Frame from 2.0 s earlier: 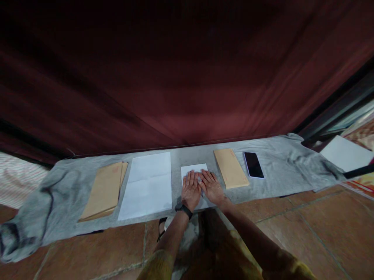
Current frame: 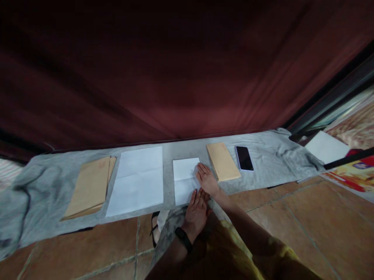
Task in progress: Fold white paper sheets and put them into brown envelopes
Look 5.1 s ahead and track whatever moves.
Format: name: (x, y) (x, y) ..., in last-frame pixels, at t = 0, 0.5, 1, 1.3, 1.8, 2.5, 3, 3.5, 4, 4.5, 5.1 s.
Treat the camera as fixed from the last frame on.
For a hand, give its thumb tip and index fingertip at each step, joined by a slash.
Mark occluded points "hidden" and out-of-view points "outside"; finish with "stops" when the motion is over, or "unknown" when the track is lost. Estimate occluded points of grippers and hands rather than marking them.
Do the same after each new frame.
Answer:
folded white paper sheet: (188, 180) (188, 180) (187, 179) (188, 180) (189, 179) (190, 177) (191, 180) (190, 178) (190, 180) (189, 183) (192, 189)
left hand: (208, 208)/(208, 194) (202, 212)/(209, 196) (199, 212)/(208, 199) (197, 214)/(208, 200) (200, 211)/(203, 195) (199, 187)/(199, 176) (198, 190)/(198, 179) (183, 208)/(182, 193) (179, 203)/(181, 192) (179, 210)/(184, 198) (175, 208)/(184, 196)
right hand: (197, 174)/(196, 167) (195, 165)/(194, 159) (201, 185)/(198, 177) (198, 177)/(196, 170) (199, 177)/(197, 169) (208, 207)/(203, 197) (214, 200)/(207, 187) (208, 197)/(201, 186) (209, 192)/(201, 184) (211, 195)/(200, 187) (214, 201)/(204, 194)

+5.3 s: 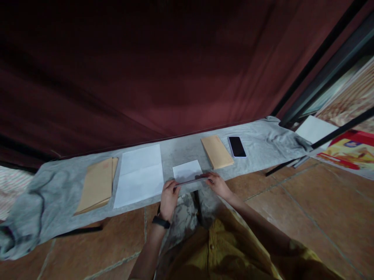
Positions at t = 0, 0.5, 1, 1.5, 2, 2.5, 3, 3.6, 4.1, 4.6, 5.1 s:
left hand: (177, 189)/(180, 185) (179, 182)/(179, 184) (179, 182)/(179, 185) (178, 181)/(178, 184) (178, 181)/(174, 175) (179, 182)/(178, 177) (198, 191)/(197, 180) (196, 193)/(197, 180) (194, 194)/(196, 180) (192, 195)/(191, 181) (189, 196)/(183, 184)
right hand: (207, 182)/(201, 178) (203, 175)/(201, 174) (203, 174)/(201, 173) (203, 174)/(201, 168) (203, 174)/(201, 167) (203, 174)/(201, 167) (203, 174)/(201, 167) (197, 184)/(193, 175) (196, 188)/(192, 178) (195, 191)/(192, 181) (198, 190)/(195, 180)

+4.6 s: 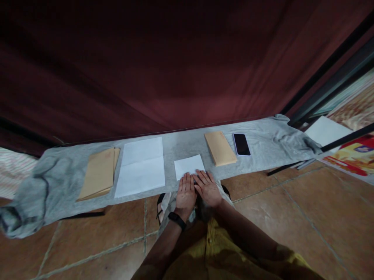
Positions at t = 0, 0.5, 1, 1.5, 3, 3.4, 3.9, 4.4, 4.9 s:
left hand: (193, 190)/(192, 176) (189, 191)/(184, 178) (196, 190)/(192, 176) (194, 190)/(192, 176) (194, 188)/(195, 174) (193, 190)/(195, 178) (194, 188)/(195, 178) (189, 189)/(185, 175) (191, 189)/(189, 174)

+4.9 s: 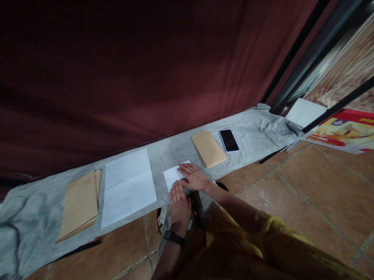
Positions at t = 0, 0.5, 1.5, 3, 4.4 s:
left hand: (186, 198)/(180, 183) (180, 201)/(172, 188) (183, 200)/(180, 184) (186, 201)/(176, 188) (187, 182)/(182, 171)
right hand: (181, 181)/(178, 171) (181, 181)/(178, 171) (188, 195)/(185, 183) (197, 191)/(193, 180) (188, 165)/(188, 164)

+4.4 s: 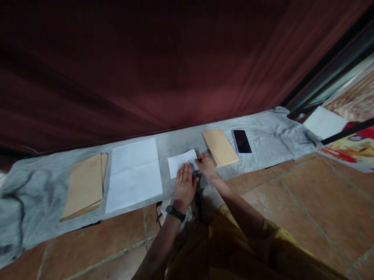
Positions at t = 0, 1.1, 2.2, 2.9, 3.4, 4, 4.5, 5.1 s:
left hand: (195, 179)/(190, 166) (195, 188)/(190, 172) (186, 188)/(178, 175) (194, 186)/(191, 173) (195, 186)/(191, 172) (194, 186)/(190, 171) (191, 188)/(187, 174) (197, 186)/(193, 173)
right hand: (197, 161)/(197, 160) (190, 182)/(187, 170) (198, 181)/(194, 169) stops

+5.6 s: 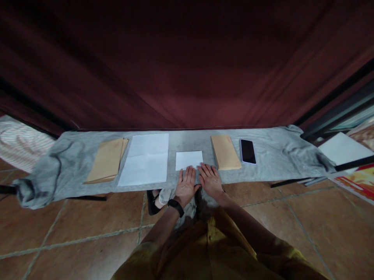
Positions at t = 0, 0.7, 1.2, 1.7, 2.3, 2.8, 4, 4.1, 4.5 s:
left hand: (199, 184)/(195, 170) (195, 183)/(191, 170) (192, 182)/(187, 170) (192, 181)/(189, 170) (192, 182)/(187, 170) (189, 181)/(184, 169) (182, 172)/(186, 167) (182, 172)/(186, 168) (181, 171)/(185, 165)
right hand: (200, 177)/(198, 167) (197, 180)/(196, 170) (197, 177)/(197, 168) (194, 170)/(192, 162) (197, 168)/(194, 160) (197, 164)/(195, 158) (195, 170)/(192, 164) stops

